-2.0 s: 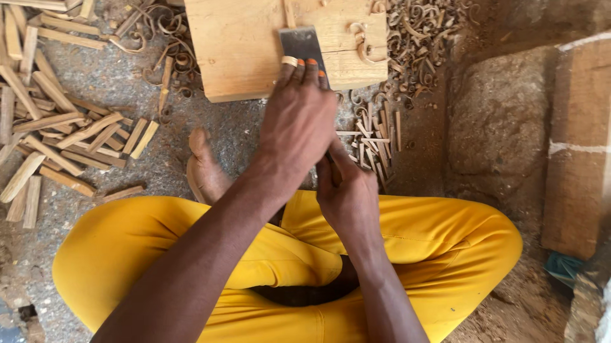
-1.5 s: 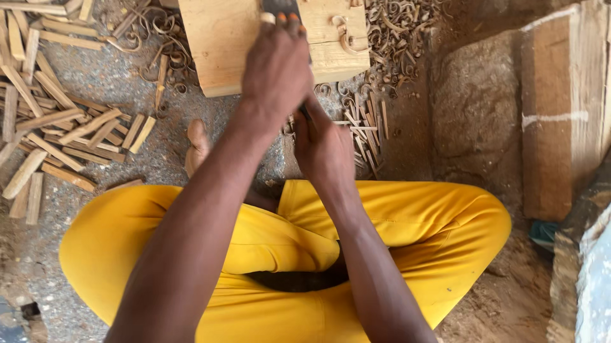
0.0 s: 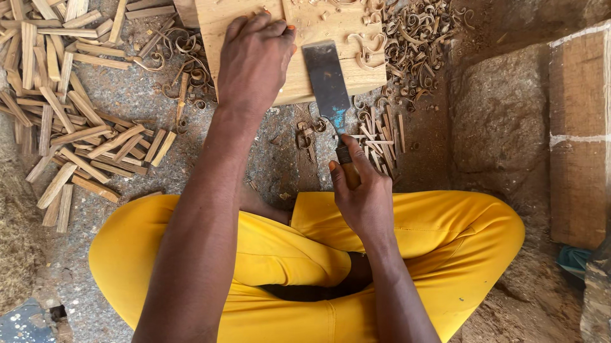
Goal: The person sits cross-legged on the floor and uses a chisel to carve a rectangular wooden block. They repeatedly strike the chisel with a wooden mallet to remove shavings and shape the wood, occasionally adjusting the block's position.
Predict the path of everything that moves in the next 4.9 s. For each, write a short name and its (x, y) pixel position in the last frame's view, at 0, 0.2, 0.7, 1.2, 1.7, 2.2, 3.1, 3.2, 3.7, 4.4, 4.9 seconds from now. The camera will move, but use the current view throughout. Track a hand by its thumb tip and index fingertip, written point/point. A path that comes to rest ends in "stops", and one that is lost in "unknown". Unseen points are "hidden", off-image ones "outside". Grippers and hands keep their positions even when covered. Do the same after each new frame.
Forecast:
wide flat chisel with wooden handle: (335, 110) (330, 110) (319, 110) (317, 110) (321, 108) (326, 104) (307, 81) (298, 64) (340, 79) (323, 106) (327, 105)
left hand: (290, 46)/(290, 36) (285, 48)/(291, 34) (280, 46)/(288, 32) (280, 47)/(287, 31) (281, 46)/(285, 29) (283, 49)/(285, 29) (340, 87)/(364, 86) (332, 75)/(358, 71) (266, 21)/(266, 40) (264, 50)/(283, 26) (279, 45)/(282, 34)
right hand: (333, 164)/(344, 135) (331, 164)/(339, 136) (323, 166)/(329, 136) (322, 165)/(329, 137) (326, 160)/(332, 135) (338, 153)/(343, 131) (307, 132)/(314, 116) (302, 127)/(309, 105) (331, 146)/(351, 112) (326, 166)/(332, 138) (329, 163)/(337, 134)

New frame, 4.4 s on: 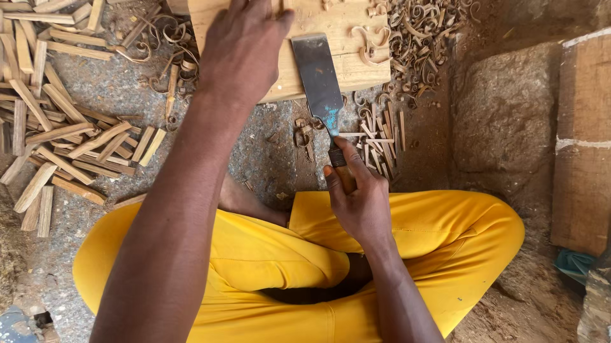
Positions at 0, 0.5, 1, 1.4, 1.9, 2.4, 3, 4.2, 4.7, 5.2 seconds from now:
wide flat chisel with wooden handle: (327, 107) (330, 106) (320, 107) (319, 107) (319, 107) (319, 107) (314, 106) (352, 104) (341, 109) (338, 108)
thin wooden stick: hidden (287, 15) hidden hidden hidden hidden (289, 16) outside stops
left hand: (263, 44)/(284, 18) (279, 39)/(282, 26) (266, 49)/(284, 5) (273, 52)/(286, 4) (277, 50)/(286, 9) (277, 51)/(281, 17) (319, 113)/(320, 77) (281, 43)/(295, 25) (276, 41)/(283, 28) (280, 43)/(286, 24)
right hand: (328, 170)/(335, 140) (332, 167)/(341, 137) (323, 169)/(331, 140) (323, 169)/(332, 140) (325, 169)/(332, 140) (325, 167)/(330, 138) (322, 175)/(325, 148) (350, 160)/(358, 137) (342, 167)/(352, 137) (336, 167)/(349, 136)

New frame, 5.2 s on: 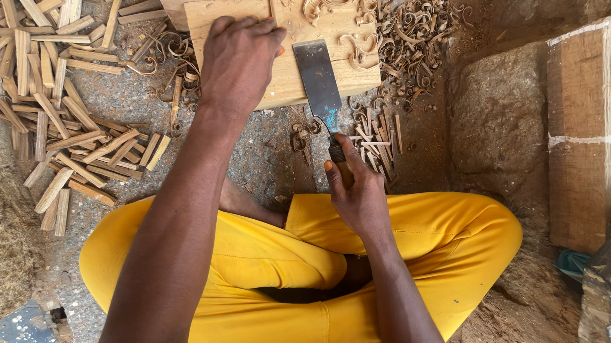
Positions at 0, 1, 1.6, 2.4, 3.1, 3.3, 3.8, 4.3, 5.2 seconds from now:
wide flat chisel with wooden handle: (327, 109) (325, 106) (323, 108) (311, 112) (307, 112) (307, 112) (308, 111) (314, 108) (298, 109)
thin wooden stick: (274, 13) (273, 15) (271, 18) (270, 23) (269, 26) (269, 26) (268, 26) (267, 27) (273, 34)
left hand: (273, 51)/(278, 33) (275, 49)/(276, 33) (268, 49)/(277, 35) (270, 51)/(276, 37) (267, 51)/(273, 38) (267, 51)/(274, 38) (269, 46)/(272, 38) (268, 50)/(273, 35) (296, 108)/(290, 105)
right hand: (327, 165)/(338, 135) (324, 162)/(334, 131) (323, 163)/(333, 134) (315, 168)/(323, 138) (314, 170)/(321, 140) (314, 170)/(322, 140) (317, 165)/(324, 140) (326, 157)/(331, 134) (304, 161)/(312, 134)

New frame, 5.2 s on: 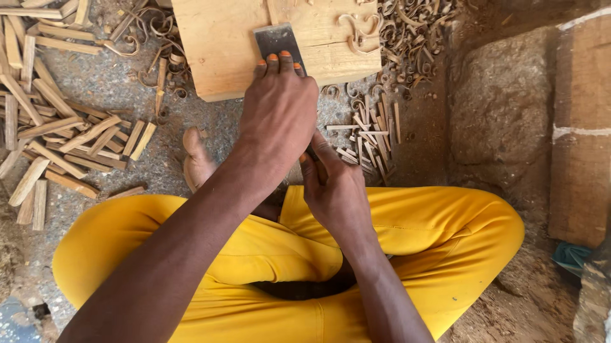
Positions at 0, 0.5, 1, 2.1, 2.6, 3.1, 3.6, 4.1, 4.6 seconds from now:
wide flat chisel with wooden handle: (298, 95) (282, 43) (322, 70) (313, 92) (313, 89) (299, 69) (293, 42) (319, 93) (311, 93)
left hand: (296, 94)/(289, 90) (279, 41)/(273, 36) (244, 7)/outside (262, 17)/(258, 12) (258, 14)/outside (261, 82)/(279, 47) (262, 54)/(273, 21) (269, 14)/(251, 31) (268, 16)/(253, 23)
right hand: (304, 152)/(313, 123) (289, 112)/(293, 83) (326, 129)/(333, 103) (321, 151)/(329, 120) (322, 146)/(327, 119) (306, 124)/(310, 94) (297, 102)/(302, 74) (324, 151)/(332, 123) (317, 150)/(325, 121)

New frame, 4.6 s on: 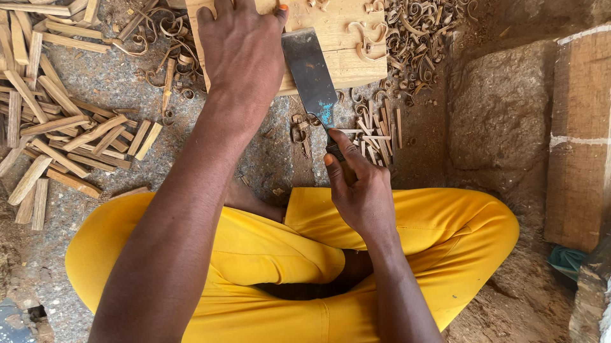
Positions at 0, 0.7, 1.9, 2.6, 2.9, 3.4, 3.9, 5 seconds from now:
wide flat chisel with wooden handle: (322, 102) (323, 102) (320, 106) (318, 103) (316, 102) (316, 102) (309, 107) (314, 58)
left hand: (279, 26)/(264, 32) (280, 27)/(264, 34) (268, 39)/(270, 23) (266, 46)/(276, 3) (265, 45)/(276, 3) (264, 49)/(277, 2) (312, 103)/(308, 95) (277, 13)/outside
right hand: (327, 158)/(335, 130) (327, 159)/(335, 131) (326, 156)/(333, 130) (325, 158)/(330, 132) (325, 156)/(329, 129) (324, 156)/(324, 127) (319, 165)/(324, 132) (314, 118)/(317, 94)

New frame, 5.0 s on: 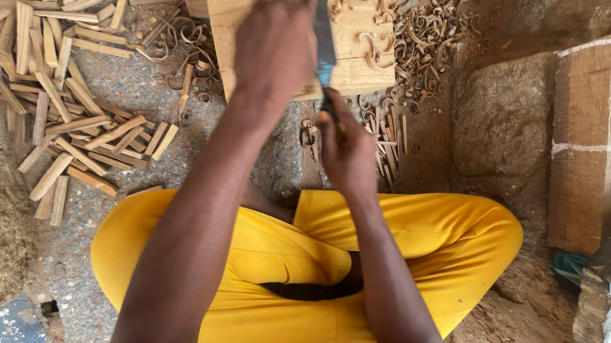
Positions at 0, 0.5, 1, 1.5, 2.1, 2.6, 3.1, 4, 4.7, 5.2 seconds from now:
wide flat chisel with wooden handle: (325, 59) (339, 105) (334, 102) stops
thin wooden stick: hidden (292, 16) (293, 7) (303, 11) (306, 14) (306, 8) (325, 18) (395, 158) (390, 141) (390, 141)
left hand: (290, 15)/outside (274, 17)/(286, 3) outside (295, 3)/outside (295, 3)/outside outside (316, 6)/outside (391, 150)/(388, 148) (371, 36)/(374, 34) outside
right hand: (324, 117)/(327, 94) (342, 159)/(351, 135) (337, 154)/(346, 130) (333, 155)/(345, 126) (331, 158)/(342, 128) (329, 157)/(341, 125) (327, 158)/(341, 124) (324, 182)/(325, 167) (322, 163)/(341, 121) (325, 162)/(340, 123)

